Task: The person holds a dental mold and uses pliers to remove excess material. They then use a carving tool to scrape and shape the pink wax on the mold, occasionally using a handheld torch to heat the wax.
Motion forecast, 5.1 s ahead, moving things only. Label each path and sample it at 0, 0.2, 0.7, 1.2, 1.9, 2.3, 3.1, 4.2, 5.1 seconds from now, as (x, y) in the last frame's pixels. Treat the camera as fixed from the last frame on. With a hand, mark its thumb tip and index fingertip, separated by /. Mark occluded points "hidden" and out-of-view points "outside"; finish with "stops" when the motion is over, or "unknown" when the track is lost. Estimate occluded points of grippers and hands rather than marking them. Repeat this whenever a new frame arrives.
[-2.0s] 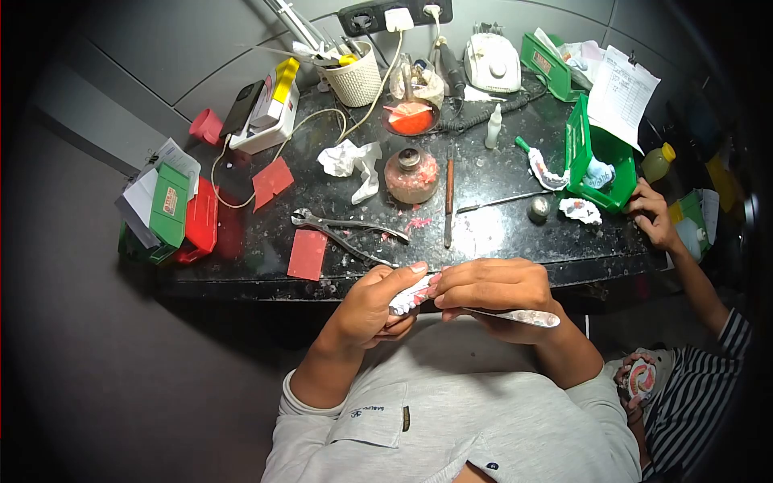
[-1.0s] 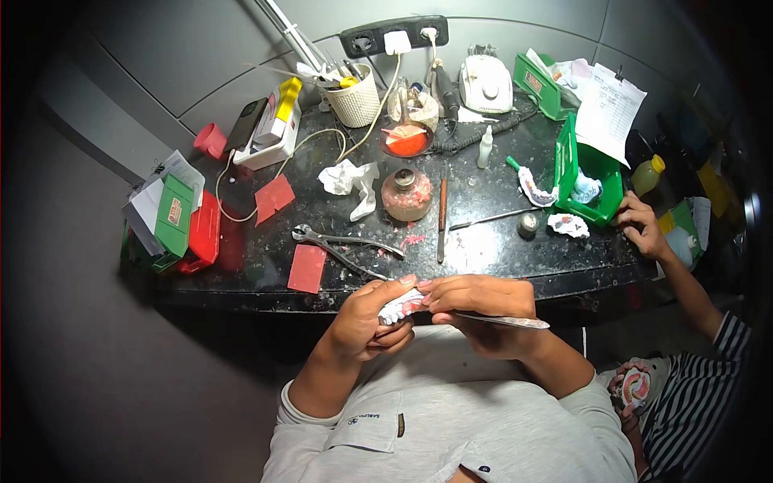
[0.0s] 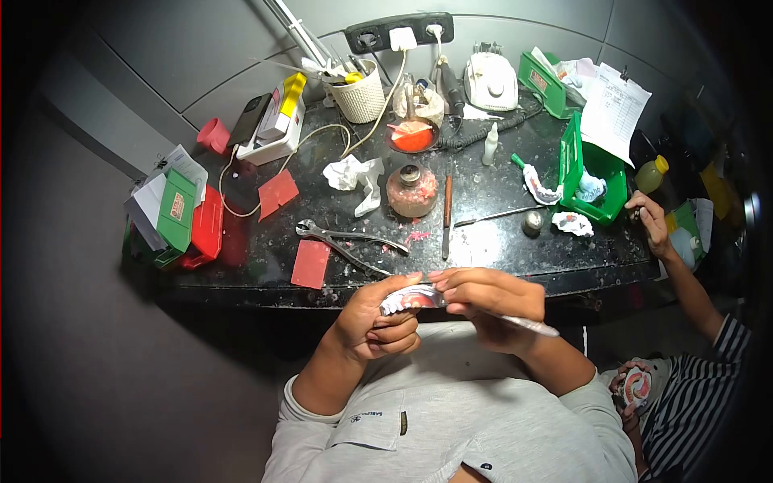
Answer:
white dental mold with pink wax: (411, 299) (410, 298) (410, 302) (412, 298) (417, 282) (415, 282) (395, 264) (419, 281) (422, 280)
metal wax carving knife: (502, 316) (507, 305) (500, 312) (498, 309) (497, 307) (498, 311) (521, 267) (500, 305) (504, 300)
left hand: (408, 270)/(381, 315) (406, 266)/(401, 310) (406, 265)/(416, 307) (408, 266)/(406, 309) (391, 259)/(425, 298) (392, 260)/(425, 297) (362, 245)/(406, 290) (384, 264)/(425, 309) (386, 266)/(429, 297)
right hand: (445, 305)/(447, 292) (457, 296)/(458, 283) (446, 305)/(447, 298) (446, 300)/(447, 288) (446, 293)/(445, 278) (444, 296)/(443, 284) (475, 271)/(476, 265) (453, 292)/(451, 273) (453, 293)/(447, 282)

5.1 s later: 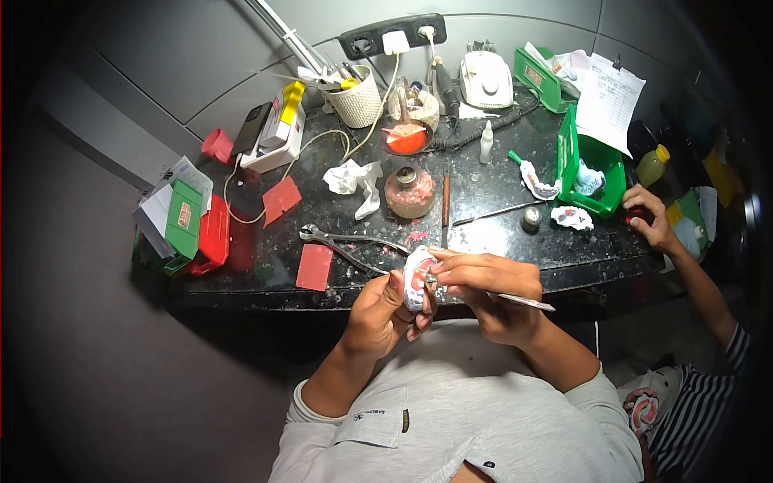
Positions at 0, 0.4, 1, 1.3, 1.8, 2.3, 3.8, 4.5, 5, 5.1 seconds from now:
white dental mold with pink wax: (418, 279) (418, 275) (414, 271) (415, 273) (414, 274) (410, 270) (424, 279) (401, 256) stops
metal wax carving knife: (498, 296) (493, 297) (504, 260) (495, 287) (494, 281) (492, 280) (488, 270) (498, 261) (480, 315) (483, 288)
left hand: (382, 266)/(425, 296) (387, 264)/(429, 276) (393, 266)/(428, 269) (392, 267)/(431, 266) (394, 268)/(431, 265) (402, 276)/(421, 264) (398, 262)/(435, 277) (395, 260)/(411, 246) stops
right hand: (447, 290)/(441, 280) (447, 294)/(440, 284) (492, 266)/(485, 258) (457, 284)/(449, 270) (455, 286)/(443, 277) (454, 284)/(444, 275) (455, 278)/(444, 279) (489, 267)/(481, 252) (447, 268)/(438, 242) (450, 254)/(442, 230)

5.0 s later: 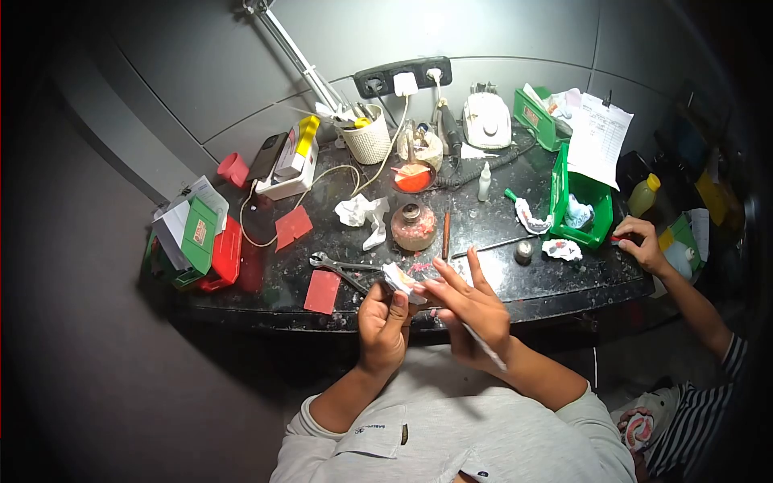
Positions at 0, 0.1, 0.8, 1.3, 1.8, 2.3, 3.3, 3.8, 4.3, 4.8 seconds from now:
white dental mold with pink wax: (403, 283) (405, 282) (411, 285) (408, 287) (402, 293) (405, 303) (405, 307) (396, 284) (406, 287) (409, 292)
metal wax carving knife: (473, 334) (476, 310) (491, 297) (477, 316) (479, 314) (479, 326) (479, 340) (513, 258) (552, 248) (586, 255)
left hand: (397, 291)/(406, 274) (396, 288)/(409, 273) (395, 288)/(421, 274) (408, 297)/(400, 265) (420, 303)/(384, 281) (424, 308)/(384, 302) (423, 314)/(381, 307) (412, 292)/(383, 276) (414, 301)/(399, 272) (417, 304)/(403, 275)
right hand: (445, 292)/(438, 270) (448, 281)/(442, 260) (458, 286)/(448, 266) (441, 306)/(431, 286) (443, 301)/(440, 282) (439, 310)/(435, 296) (434, 316)/(430, 304) (506, 248)/(491, 248) (526, 254)/(511, 258) (555, 256)/(527, 223)

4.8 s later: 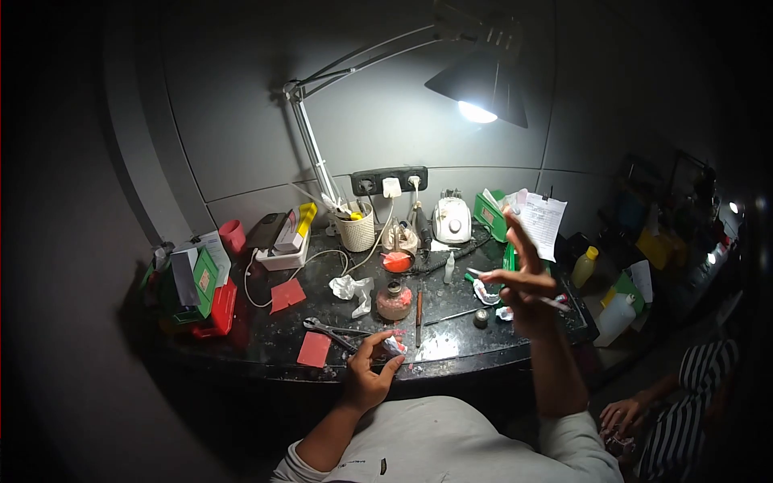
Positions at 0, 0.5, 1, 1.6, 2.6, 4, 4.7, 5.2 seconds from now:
white dental mold with pink wax: (394, 345) (396, 344) (346, 239) (83, 130) (347, 284) (353, 277) (366, 280) (373, 282)
metal wax carving knife: (519, 289) (469, 332) (471, 327) (469, 327) (456, 331) (442, 335) (446, 348) (447, 351)
left hand: (400, 355)/(390, 331) (403, 357)/(391, 328) (368, 279)/(353, 208) (91, 134)/(83, 107) (344, 289)/(339, 271) (356, 292)/(350, 277) (362, 294)/(360, 279) (369, 295)/(368, 283)
right hand: (499, 290)/(482, 277) (447, 319)/(444, 311) (452, 315)/(449, 307) (448, 316)/(446, 308) (442, 323)/(440, 314) (399, 323)/(414, 301) (406, 327)/(419, 312) (408, 328)/(419, 314)

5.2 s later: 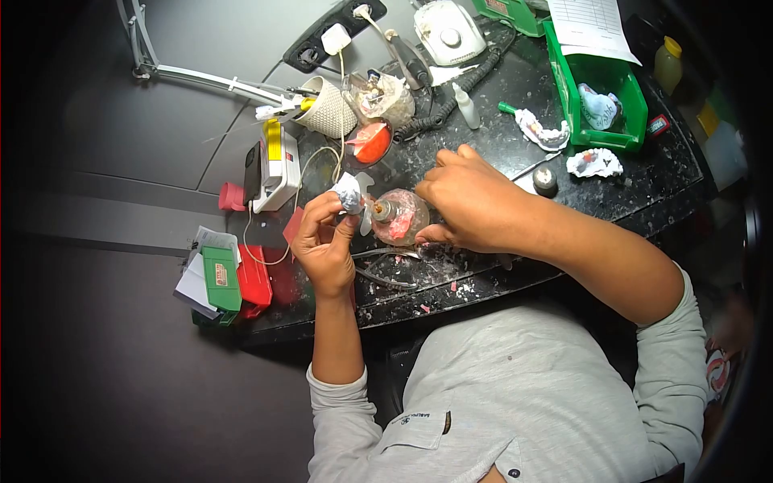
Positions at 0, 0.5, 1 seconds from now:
white dental mold with pink wax: (350, 193) (353, 191) (324, 226)
left hand: (356, 212)/(342, 200) (361, 210)/(346, 197) (327, 245)/(319, 231)

